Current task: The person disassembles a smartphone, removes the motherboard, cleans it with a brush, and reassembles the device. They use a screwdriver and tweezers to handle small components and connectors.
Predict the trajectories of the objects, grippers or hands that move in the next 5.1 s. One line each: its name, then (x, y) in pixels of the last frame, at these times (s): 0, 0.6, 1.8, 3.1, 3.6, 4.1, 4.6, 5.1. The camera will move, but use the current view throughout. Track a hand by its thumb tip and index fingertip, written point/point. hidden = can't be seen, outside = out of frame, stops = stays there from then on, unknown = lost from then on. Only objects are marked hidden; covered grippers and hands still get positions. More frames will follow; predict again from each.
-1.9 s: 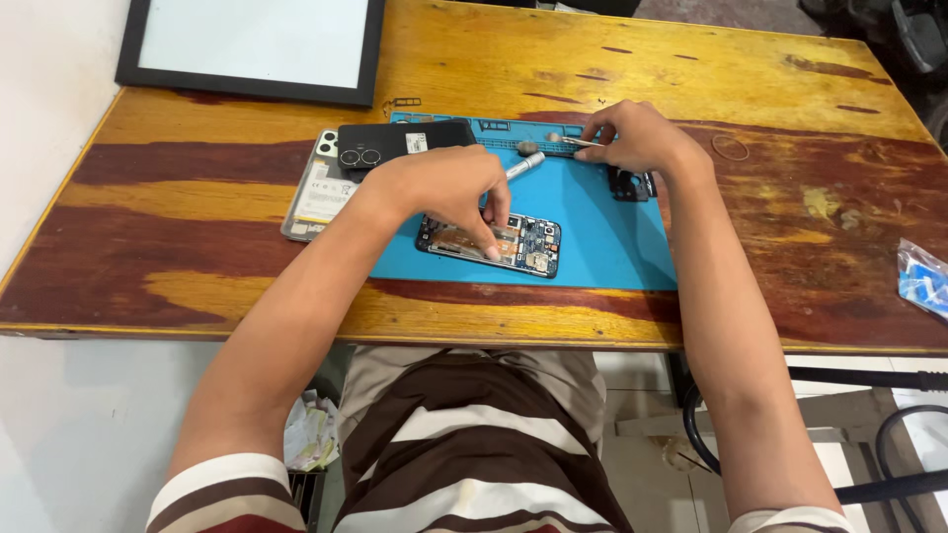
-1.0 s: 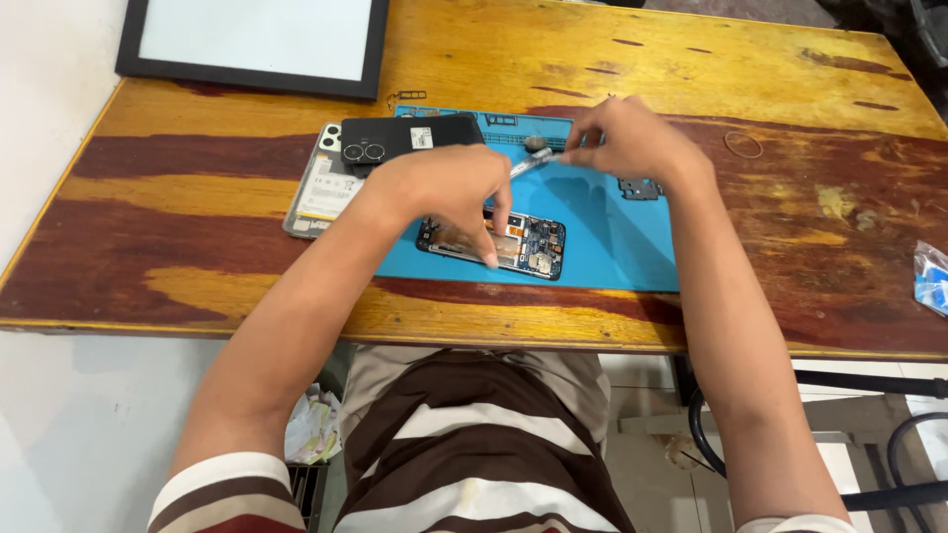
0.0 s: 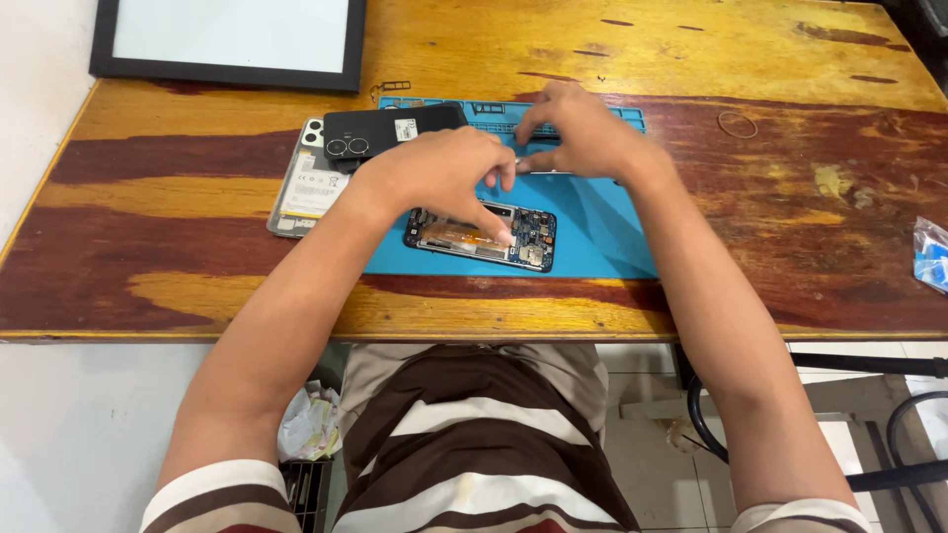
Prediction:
opened smartphone frame: (481, 235) (482, 235) (467, 94) (463, 104) (472, 114) (489, 122) (495, 120) (480, 127)
metal pry tool: (560, 173) (571, 174) outside (580, 17) (652, 15) (578, 57) (574, 51) (560, 72)
phone motherboard: (533, 238) (533, 237) (462, 32) (459, 43) (474, 54) (502, 67) (507, 66) (487, 73)
left hand: (502, 247)/(495, 189) (478, 272)/(498, 194) (487, 69)/(486, 57) (486, 77)/(484, 67) (494, 91)/(492, 79) (515, 107)/(512, 81) (509, 107)/(510, 79) (507, 116)/(499, 89)
right hand: (527, 171)/(524, 143) (565, 183)/(562, 168) outside (628, 2)/(616, 9) outside (542, 64)/(547, 63) (549, 72)/(557, 73) (543, 95)/(538, 102)

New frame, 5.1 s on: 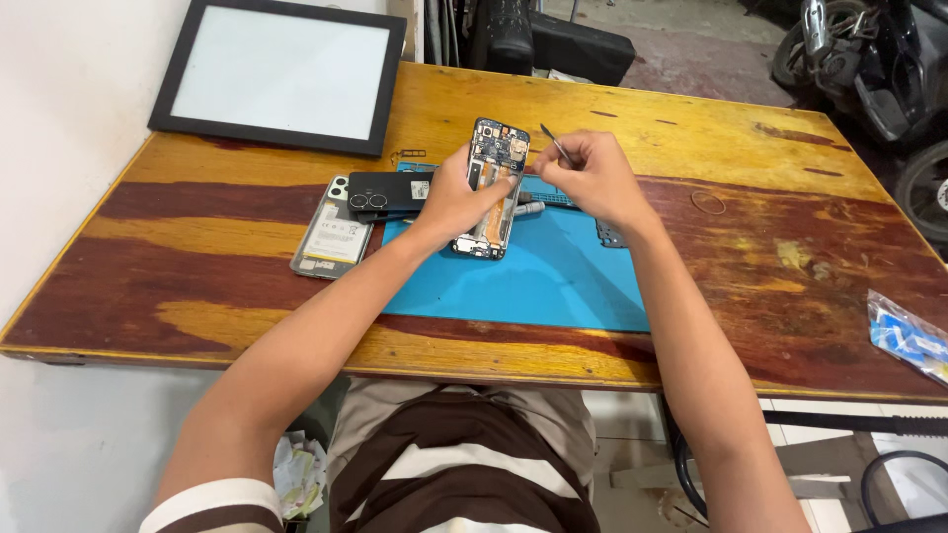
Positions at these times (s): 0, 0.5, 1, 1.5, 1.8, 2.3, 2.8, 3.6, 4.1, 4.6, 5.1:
opened smartphone frame: (490, 190) (497, 188) (503, 187) (506, 187) (506, 187) (506, 187) (506, 186) (506, 186) (506, 186) (497, 160) (471, 135)
metal pry tool: (561, 150) (568, 127) (594, 121) (599, 121) (598, 123) (593, 126) (592, 126) (574, 130) (553, 157) (531, 185) (513, 222)
phone motherboard: (499, 147) (508, 143) (518, 144) (522, 143) (522, 144) (522, 146) (523, 145) (523, 145) (522, 146) (508, 198) (512, 318)
left hand: (514, 182)/(508, 160) (524, 185)/(515, 163) (521, 189)/(520, 165) (523, 190)/(524, 165) (523, 189)/(524, 164) (523, 191)/(526, 161) (523, 190)/(524, 161) (523, 191)/(526, 159) (520, 189)/(528, 145) (473, 169)/(526, 114) (468, 158)/(477, 103)
right hand: (545, 167)/(541, 172) (553, 135)/(540, 161) (619, 94)/(591, 117) (620, 98)/(590, 121) (619, 99)/(590, 120) (616, 93)/(592, 122) (617, 90)/(591, 119) (596, 96)/(574, 126) (590, 104)/(583, 108) (548, 117)/(498, 157) (499, 269)/(505, 257)

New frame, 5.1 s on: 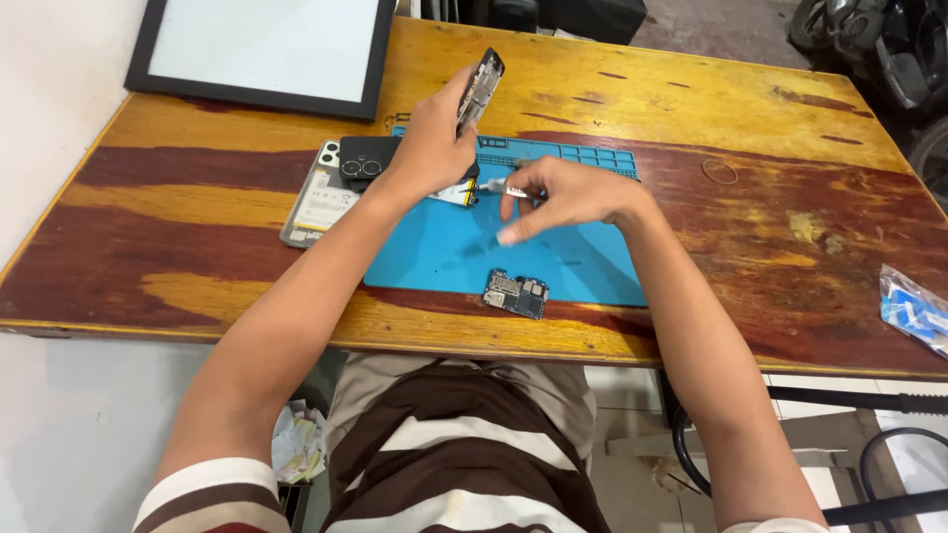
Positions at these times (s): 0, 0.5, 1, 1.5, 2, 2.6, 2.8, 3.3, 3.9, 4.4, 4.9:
opened smartphone frame: (476, 98) (457, 154) (472, 234) (479, 248) stops
metal pry tool: (518, 192) (508, 251) (593, 151) (581, 143) (562, 130) (575, 218) stops
phone motherboard: (515, 293) (513, 292) (559, 203) (547, 190) (520, 145) (500, 107) (500, 105) (475, 81) (468, 80) (447, 65) (459, 72)
black cleaning brush: (599, 175) (599, 175) (599, 175) (599, 175) (599, 175) (599, 175) (569, 172) (562, 67) (500, 95) (534, 75) (524, 93)
left hand: (472, 123)/(482, 63) (483, 147)/(469, 118) (502, 228)/(516, 200) (505, 242)/(516, 224) (508, 132)/(495, 144) (491, 111)/(488, 112) (492, 108)/(491, 108) (463, 74)/(468, 79) (458, 71)/(457, 80) (438, 54)/(438, 57) (450, 60)/(446, 25)
right hand: (503, 242)/(509, 230) (522, 312)/(526, 269) (562, 203)/(567, 194) (551, 185)/(554, 179) (548, 129)/(549, 157) (568, 188)/(568, 172) (588, 182)/(585, 164) (582, 92)/(585, 93) (530, 112)/(539, 112) (557, 95)/(566, 101) (541, 105)/(547, 112)

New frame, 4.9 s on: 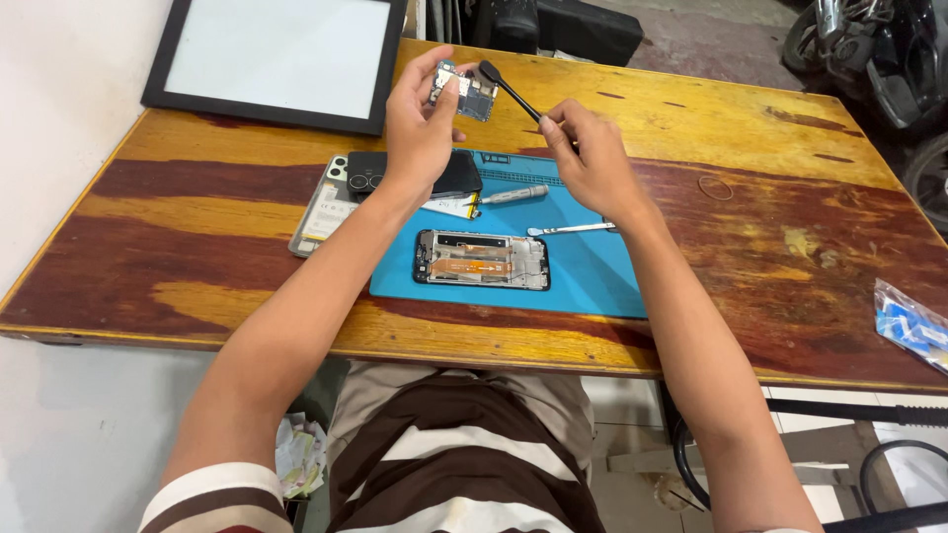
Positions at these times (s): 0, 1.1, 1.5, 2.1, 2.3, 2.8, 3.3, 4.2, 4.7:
phone motherboard: (465, 92) (464, 92) (469, 92) (481, 101) (483, 103) (477, 116) (496, 132) (485, 121) (485, 126)
black cleaning brush: (529, 108) (538, 105) (529, 110) (523, 101) (538, 100) (557, 115) (526, 145) (545, 134) (561, 133)
left hand: (457, 80)/(453, 48) (459, 83)/(452, 52) (461, 83)/(458, 52) (474, 90)/(471, 66) (475, 95)/(472, 83) (466, 107)/(463, 100) (478, 108)/(484, 128) (462, 99)/(466, 112) (464, 98)/(471, 115)
right hand: (543, 123)/(549, 129) (540, 120)/(553, 123) (538, 116)/(550, 124) (540, 115)/(549, 122) (535, 109)/(547, 115) (567, 119)/(579, 136) (560, 140)/(588, 158) (578, 126)/(602, 144) (583, 128)/(611, 146)

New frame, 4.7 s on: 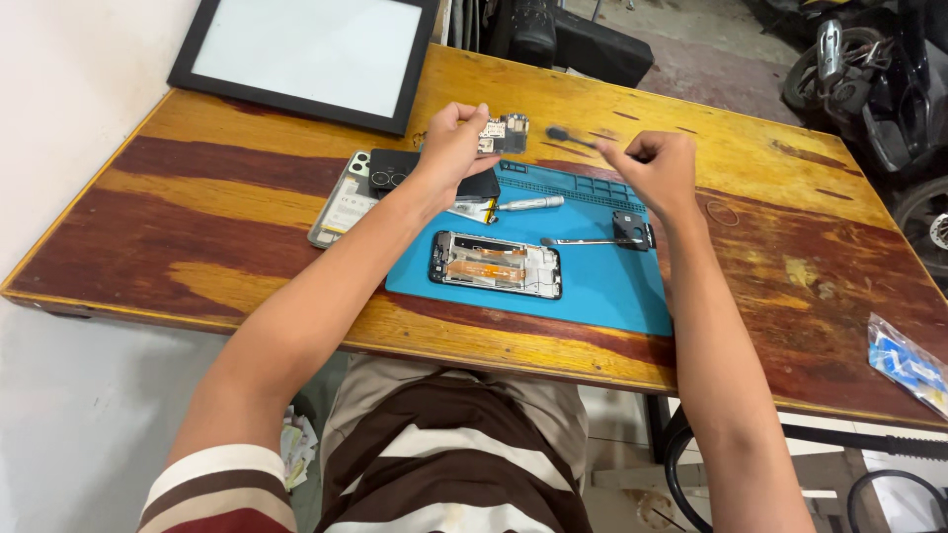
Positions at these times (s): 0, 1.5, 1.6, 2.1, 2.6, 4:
phone motherboard: (502, 135) (494, 133) (494, 136) (478, 144) (479, 141) (487, 155)
black cleaning brush: (595, 147) (576, 150) (581, 142) (570, 122) (517, 161) (523, 156)
left hand: (484, 106)/(489, 123) (474, 108)/(480, 121) (476, 109)/(480, 123) (486, 70)/(501, 130) (439, 57)/(513, 118) (424, 66)/(508, 135)
right hand: (596, 145)/(622, 165) (579, 150)/(604, 167) (586, 146)/(610, 167) (580, 127)/(599, 159) (526, 163)/(550, 182) (528, 160)/(544, 174)

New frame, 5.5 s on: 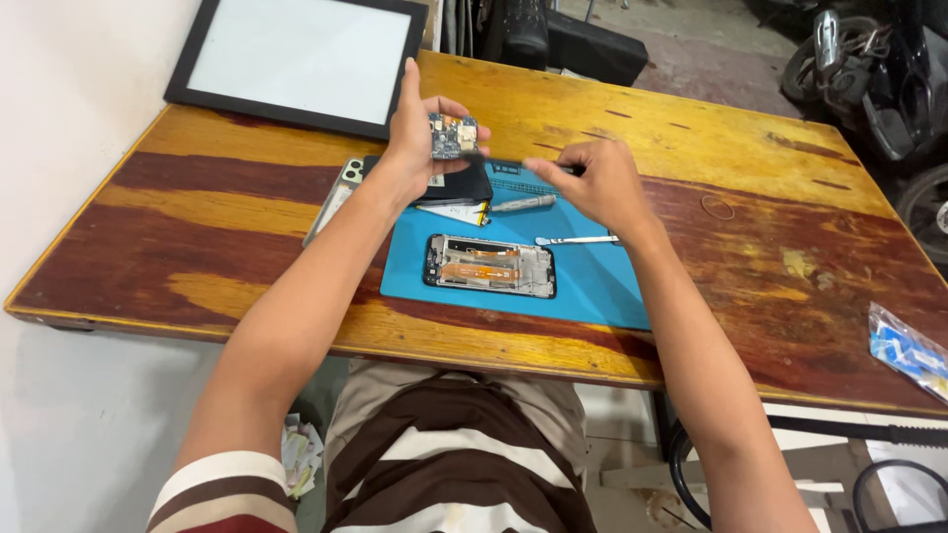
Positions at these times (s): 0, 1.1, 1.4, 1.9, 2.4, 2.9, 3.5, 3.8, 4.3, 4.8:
phone motherboard: (452, 136) (463, 156) (466, 155) (469, 158) (474, 164) (471, 161) stops
left hand: (408, 63)/(463, 113) (429, 79)/(477, 138) (432, 85)/(480, 136) (438, 91)/(490, 139) (437, 87)/(508, 149) (427, 79)/(507, 144) (423, 75)/(508, 139) (418, 75)/(512, 135) (415, 77)/(517, 132) (401, 78)/(520, 112)

